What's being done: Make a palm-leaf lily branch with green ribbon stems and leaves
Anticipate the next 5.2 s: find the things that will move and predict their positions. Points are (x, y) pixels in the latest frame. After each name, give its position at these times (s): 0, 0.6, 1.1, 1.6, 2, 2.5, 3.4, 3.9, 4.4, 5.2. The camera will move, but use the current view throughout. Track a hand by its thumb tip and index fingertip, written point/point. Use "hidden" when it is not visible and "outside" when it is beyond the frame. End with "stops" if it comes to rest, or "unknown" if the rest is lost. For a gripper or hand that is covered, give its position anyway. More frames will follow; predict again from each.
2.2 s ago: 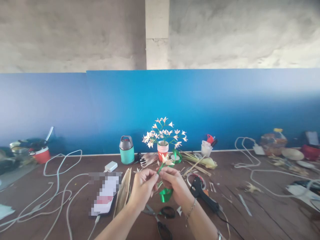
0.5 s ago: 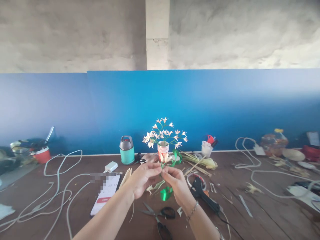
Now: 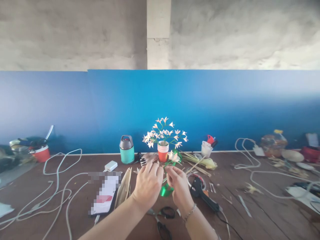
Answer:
palm-leaf lily sprig with green stem: (170, 160) (170, 158) (166, 163) (164, 164) (168, 168) (168, 166) (164, 161) (161, 163) (161, 162) (164, 164)
left hand: (159, 172)/(163, 175) (161, 168)/(160, 172) (161, 179)/(162, 179) (154, 180)/(157, 174) (153, 175)/(155, 177) (156, 175)/(159, 177) (161, 179)/(161, 181) (154, 179)/(156, 181) (154, 175)/(156, 180) (158, 177)/(158, 179)
right hand: (165, 165)/(169, 175) (165, 166)/(166, 171) (164, 174)/(164, 176) (160, 173)/(164, 179) (162, 173)/(168, 179) (163, 171)/(166, 177) (162, 173)/(164, 178) (157, 172)/(162, 179) stops

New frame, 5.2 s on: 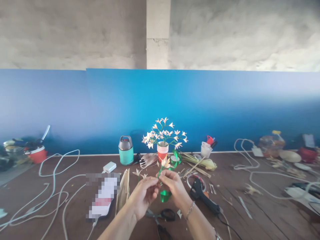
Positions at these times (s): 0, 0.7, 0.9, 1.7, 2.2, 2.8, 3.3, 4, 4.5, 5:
palm-leaf lily sprig with green stem: (165, 166) (154, 174) (151, 175) (148, 173) (158, 176) (154, 175) (150, 173) (158, 176) (156, 172) (150, 171)
green satin ribbon: (165, 195) (165, 202) (165, 203) (153, 184) (158, 193) (160, 196) (166, 197) (162, 197) (164, 198) (164, 203)
left hand: (158, 179)/(158, 181) (155, 179)/(153, 185) (154, 181)/(151, 188) (151, 178)/(144, 175) (156, 186)/(153, 177) (154, 188)/(150, 177) (155, 182)/(152, 188) (160, 192)/(156, 196) (156, 184)/(153, 192) (153, 180)/(150, 187)
right hand: (159, 176)/(160, 180) (150, 186)/(154, 192) (150, 188)/(154, 192) (153, 177)/(153, 184) (155, 184)/(155, 186) (151, 184)/(157, 189) (153, 181)/(156, 186) (156, 186)/(158, 190) (152, 180)/(156, 185) (153, 184)/(152, 183)

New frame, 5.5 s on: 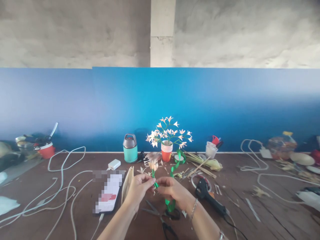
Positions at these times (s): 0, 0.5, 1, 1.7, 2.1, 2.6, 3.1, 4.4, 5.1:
palm-leaf lily sprig with green stem: (154, 169) (161, 174) (161, 171) (164, 175) (164, 171) (163, 170) (153, 168) (156, 171) (152, 169)
green satin ribbon: (169, 203) (167, 198) (167, 195) (170, 199) (169, 197) (169, 193) (171, 201) (171, 197) (171, 202)
left hand: (157, 177)/(153, 182) (163, 190)/(157, 192) (157, 184)/(155, 191) (162, 189)/(159, 191) (163, 187)/(159, 191) (160, 183)/(159, 192) (156, 179)/(155, 185) (157, 185)/(157, 191) (155, 179)/(153, 186)
right hand: (157, 188)/(155, 184) (158, 183)/(158, 184) (156, 178)/(162, 184) (163, 184)/(162, 186) (161, 180)/(164, 184) (159, 177)/(163, 182) (156, 183)/(162, 188) (157, 178)/(159, 186) (157, 183)/(162, 188)

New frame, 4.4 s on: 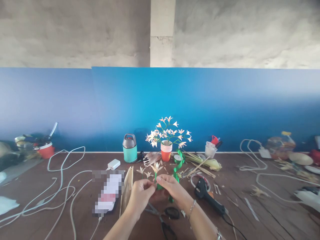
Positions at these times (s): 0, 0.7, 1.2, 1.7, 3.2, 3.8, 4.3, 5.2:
green satin ribbon: (170, 197) (170, 202) (168, 200) (167, 198) (161, 192) (163, 193) (165, 194) (163, 197)
left hand: (156, 185)/(156, 191) (155, 179)/(153, 186) (156, 181)/(153, 188) (162, 190)/(158, 194) (157, 184)/(154, 189) (156, 191)/(154, 195) (155, 183)/(152, 188) (159, 189)/(156, 192)
right hand: (157, 178)/(158, 186) (156, 183)/(161, 188) (158, 184)/(159, 188) (160, 184)/(160, 186) (158, 181)/(155, 183) (154, 181)/(161, 187) (154, 181)/(159, 189) (159, 183)/(159, 186)

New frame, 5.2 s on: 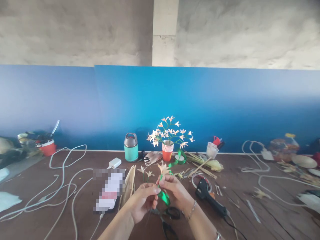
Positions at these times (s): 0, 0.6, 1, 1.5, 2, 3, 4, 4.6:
palm-leaf lily sprig with green stem: (163, 173) (160, 172) (153, 167) (149, 169) (161, 174) (152, 169) (151, 169) (162, 172)
green satin ribbon: (165, 197) (163, 191) (171, 172) (171, 172) (164, 198) (161, 191) (167, 201) (168, 200)
left hand: (160, 189)/(157, 191) (156, 189)/(155, 193) (155, 181)/(153, 186) (154, 182)/(151, 185) (161, 193)/(158, 195) (156, 185)/(153, 189) (156, 183)/(153, 186) (162, 192)/(157, 194)

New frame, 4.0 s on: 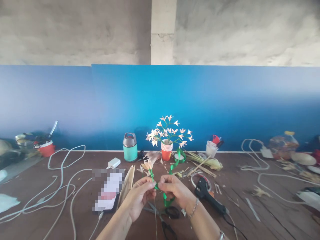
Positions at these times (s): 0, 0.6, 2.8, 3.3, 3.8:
palm-leaf lily sprig with green stem: (150, 169) (160, 172) (142, 164) (138, 162) (141, 161)
green satin ribbon: (166, 200) (167, 199) (162, 182) (161, 182) (159, 180)
left hand: (155, 183)/(152, 186) (161, 192)/(156, 194) (142, 177)/(140, 182) (140, 176)/(137, 181) (143, 177)/(139, 184)

